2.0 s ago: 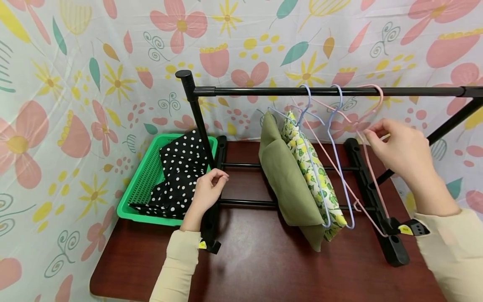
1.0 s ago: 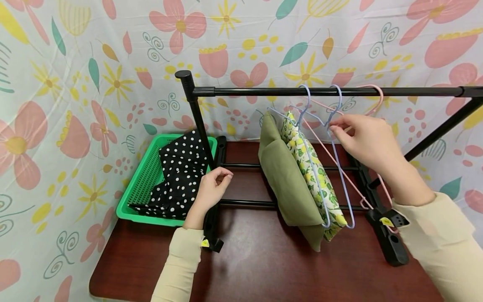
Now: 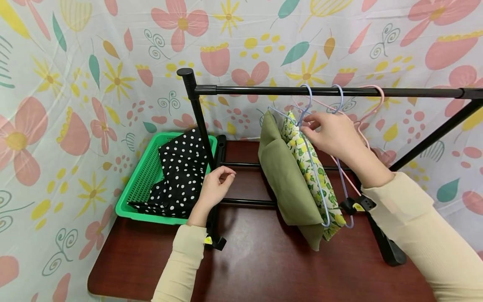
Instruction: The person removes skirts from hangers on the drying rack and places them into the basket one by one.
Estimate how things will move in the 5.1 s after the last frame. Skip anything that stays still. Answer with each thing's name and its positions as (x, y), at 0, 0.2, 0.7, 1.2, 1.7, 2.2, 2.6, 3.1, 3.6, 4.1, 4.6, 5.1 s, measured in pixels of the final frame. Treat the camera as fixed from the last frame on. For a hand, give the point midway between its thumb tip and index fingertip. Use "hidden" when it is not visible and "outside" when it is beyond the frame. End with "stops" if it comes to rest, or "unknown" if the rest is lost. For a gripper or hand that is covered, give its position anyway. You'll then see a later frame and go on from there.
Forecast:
olive green skirt: (289, 180) (289, 180) (289, 180) (288, 180) (288, 180) (288, 180) (287, 178) (284, 174) (282, 173) (278, 171) (276, 172) (274, 175)
left hand: (242, 174) (243, 175) (244, 176) (247, 177) (249, 179) (251, 181) (251, 181) (253, 179) (252, 176) (253, 173) (259, 172) (261, 172)
right hand: (311, 124) (308, 126) (304, 128) (304, 128) (305, 127) (305, 127) (307, 126) (312, 125) (307, 122) (304, 123) (294, 119) (299, 120)

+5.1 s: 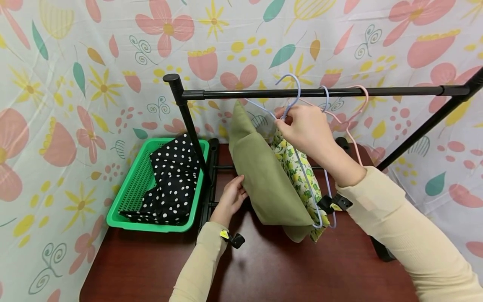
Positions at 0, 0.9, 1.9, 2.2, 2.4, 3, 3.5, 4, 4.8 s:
olive green skirt: (266, 176) (261, 175) (255, 172) (252, 169) (249, 166) (243, 161) (237, 158) (231, 155) (220, 152)
left hand: (253, 174) (239, 174) (229, 162) (228, 155) (226, 150) (217, 141) (205, 137) (190, 135) (167, 129)
right hand: (287, 122) (296, 125) (298, 127) (298, 127) (297, 124) (295, 121) stops

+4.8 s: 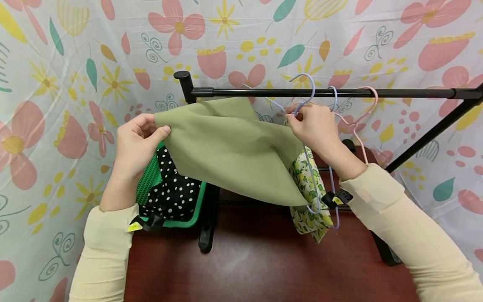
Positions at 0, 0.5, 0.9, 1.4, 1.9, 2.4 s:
olive green skirt: (228, 149) (223, 149) (221, 148) (216, 148) (212, 147) (194, 142)
left hand: (176, 125) (166, 118) (160, 114) (151, 107) (145, 103) (126, 97)

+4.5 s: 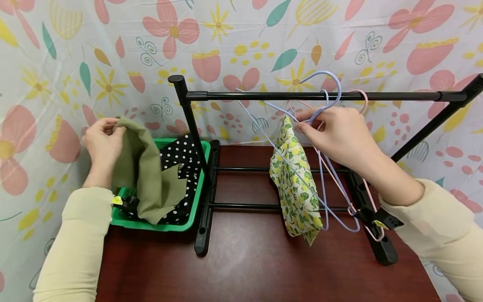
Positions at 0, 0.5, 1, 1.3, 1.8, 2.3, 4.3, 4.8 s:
olive green skirt: (147, 174) (159, 178) (168, 183) (171, 179) (172, 179) (169, 178) (163, 180) (163, 180)
light blue hanger: (315, 148) (324, 147) (335, 147) (346, 149) (359, 151) (376, 152) hidden hidden
left hand: (129, 122) (158, 151) (172, 177) (183, 191) (177, 184) (184, 191) (187, 180) (190, 176)
right hand: (305, 123) (313, 123) (329, 126) (343, 127) (359, 132) (379, 134) unknown

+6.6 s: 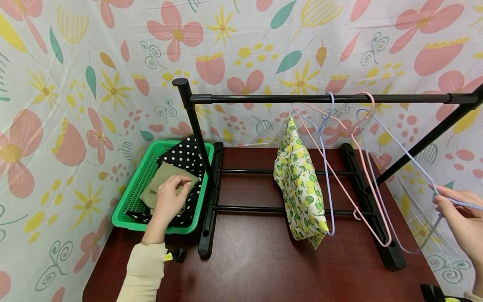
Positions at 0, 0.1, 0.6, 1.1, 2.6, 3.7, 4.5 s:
light blue hanger: (404, 183) (404, 183) (397, 174) (393, 167) (375, 145) (369, 147) (368, 148)
left hand: (199, 182) (199, 183) (203, 184) (206, 186) (219, 187) (227, 186) (228, 189)
right hand: (446, 190) (445, 188) (434, 177) (420, 164) (391, 130) (377, 129) (377, 132)

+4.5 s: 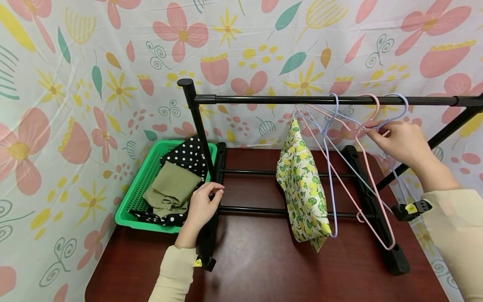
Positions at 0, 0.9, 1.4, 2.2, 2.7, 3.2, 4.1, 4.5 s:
light blue hanger: (374, 149) (378, 160) stops
left hand: (231, 190) (230, 189) (230, 188) (232, 186) (234, 185) (237, 186) (239, 185) (243, 184)
right hand: (381, 134) (399, 133) (394, 135) (357, 129) (345, 126) (331, 130) (330, 138) (332, 138)

